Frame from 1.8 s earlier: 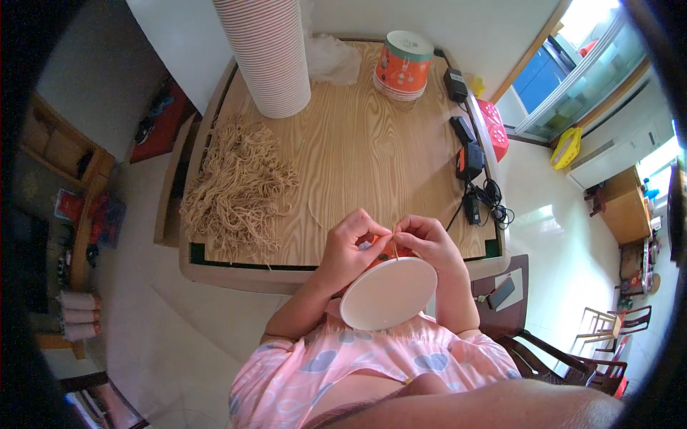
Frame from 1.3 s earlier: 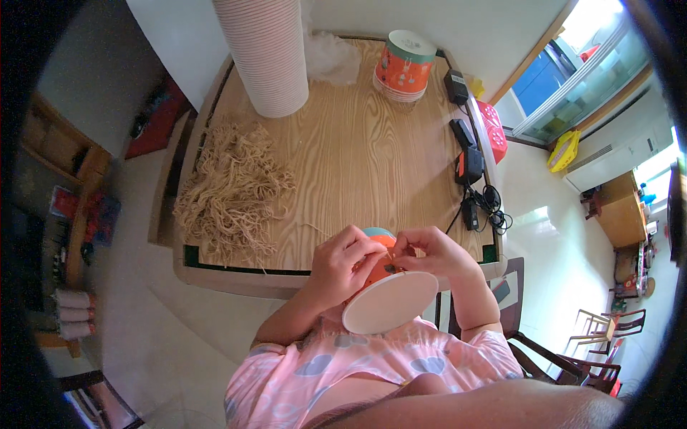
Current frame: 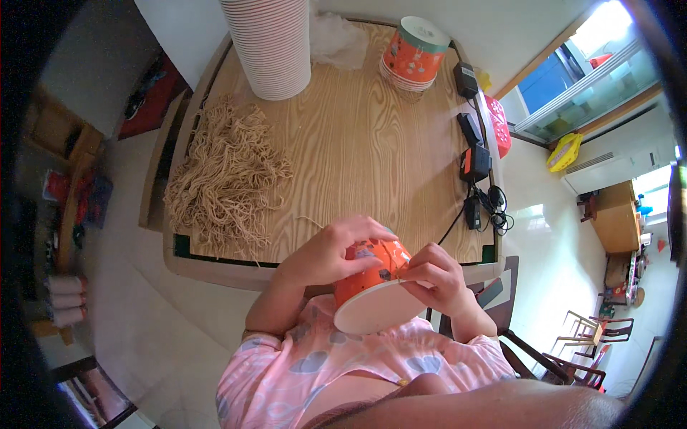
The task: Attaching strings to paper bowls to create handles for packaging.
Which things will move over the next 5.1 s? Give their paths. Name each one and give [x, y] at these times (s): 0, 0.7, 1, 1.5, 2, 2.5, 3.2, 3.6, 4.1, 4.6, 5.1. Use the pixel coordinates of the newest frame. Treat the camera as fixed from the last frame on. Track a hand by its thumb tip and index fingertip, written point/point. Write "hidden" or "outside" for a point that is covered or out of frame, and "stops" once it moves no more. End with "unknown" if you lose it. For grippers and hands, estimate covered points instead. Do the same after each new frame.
orange paper bowl with white interior: [379, 287] [380, 290] [380, 290] [379, 292] [378, 289] [377, 289] [382, 201] [371, 221] [388, 209] [376, 262] [378, 264]
tan twine string: [390, 263] [393, 269] [391, 268] [392, 267] [390, 272] [389, 271] [391, 217] [367, 222] [378, 209] [381, 240] [383, 233]
left hand: [379, 258]/[389, 240] [388, 261]/[387, 251] [386, 261]/[385, 251] [388, 257]/[384, 248] [384, 269]/[385, 259] [383, 265]/[382, 257] [355, 233]/[351, 230] [331, 204]/[328, 202] [344, 198]/[341, 196] [375, 224]/[377, 218] [381, 229]/[380, 223]
right hand: [403, 283]/[403, 274] [401, 282]/[402, 274] [401, 281]/[401, 269] [400, 282]/[402, 273] [399, 280]/[403, 271] [399, 280]/[404, 273] [431, 205]/[436, 183] [417, 263]/[419, 258] [422, 186]/[426, 171] [406, 217]/[399, 206] [392, 207]/[389, 200]

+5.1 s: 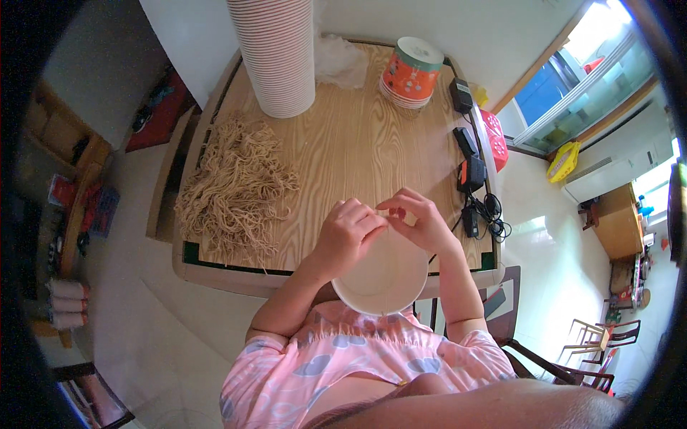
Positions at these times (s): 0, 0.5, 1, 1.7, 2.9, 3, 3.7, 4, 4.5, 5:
tan twine string: [384, 238] [390, 229] [397, 230] [397, 248] [385, 247] [385, 247] [385, 243] [386, 243] [369, 288] [369, 288]
left hand: [382, 234]/[381, 228] [383, 251]/[382, 244] [370, 281]/[368, 278] [386, 271]/[387, 264] [398, 239]/[395, 209] [403, 243]/[400, 209] [384, 237]/[382, 235] [387, 238]/[385, 234] [389, 241]/[389, 235] [392, 246]/[392, 241]
right hand: [392, 214]/[390, 207] [406, 193]/[405, 189] [439, 165]/[441, 163] [405, 222]/[401, 215] [400, 234]/[402, 227] [397, 237]/[398, 231] [394, 240]/[400, 230] [397, 238]/[400, 232] [403, 235]/[405, 240] [401, 236]/[410, 243]

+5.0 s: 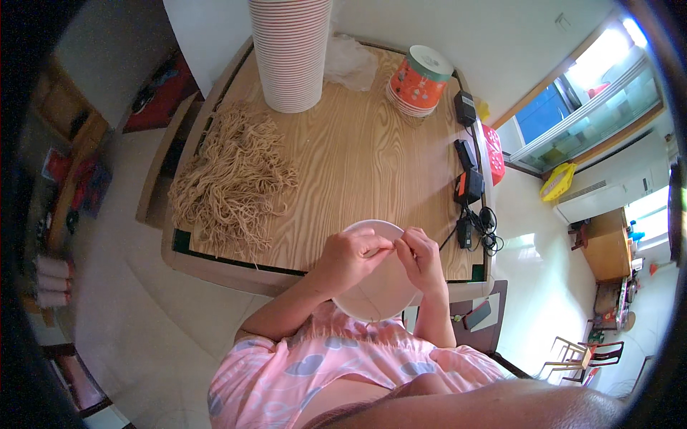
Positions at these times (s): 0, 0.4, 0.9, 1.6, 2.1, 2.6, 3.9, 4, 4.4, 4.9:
orange paper bowl with white interior: [376, 272] [375, 272] [368, 282] [369, 284] [366, 290] [366, 289] [368, 286] [367, 282] [368, 292] [369, 291]
tan twine string: [362, 292] [362, 292] [362, 280] [365, 286] [363, 291] [363, 291] [362, 287] [362, 283] [363, 282] [368, 275]
left hand: [388, 251]/[389, 246] [381, 249]/[380, 244] [369, 244]/[371, 240] [372, 243]/[372, 240] [371, 249]/[371, 248] [372, 250]/[373, 248] [373, 248]/[371, 245] [375, 244]/[372, 240] [379, 244]/[375, 241] [381, 235]/[377, 233]
right hand: [398, 241]/[406, 249] [406, 222]/[404, 221] [395, 242]/[392, 236] [393, 240]/[389, 237] [384, 244]/[377, 243] [381, 242]/[377, 245] [387, 230]/[383, 233] [387, 225]/[385, 230] [388, 220]/[385, 223] [401, 229]/[399, 223]

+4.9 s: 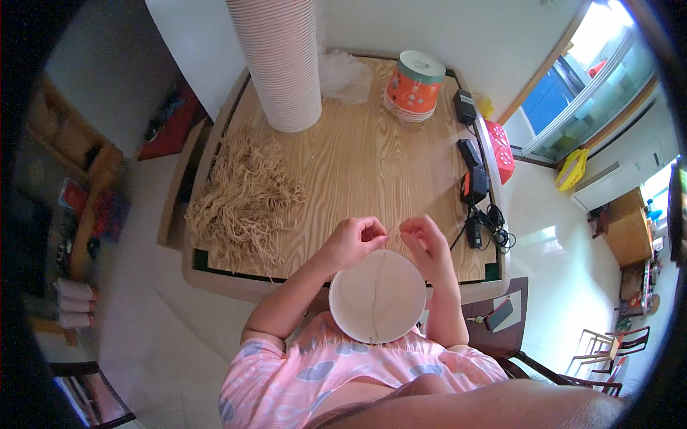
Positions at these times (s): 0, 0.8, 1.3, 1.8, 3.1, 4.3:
orange paper bowl with white interior: [378, 296] [388, 282] [390, 283] [395, 279] [399, 292] [398, 295]
left hand: [386, 241]/[382, 239] [382, 240]/[378, 237] [381, 240]/[376, 237] [381, 238]/[377, 237] [386, 224]/[384, 227] [391, 224]/[389, 225]
right hand: [404, 234]/[402, 228] [385, 277]/[381, 256] [390, 279]/[388, 259] [389, 284]/[378, 265] [396, 257]/[391, 248] [392, 250]/[401, 241]

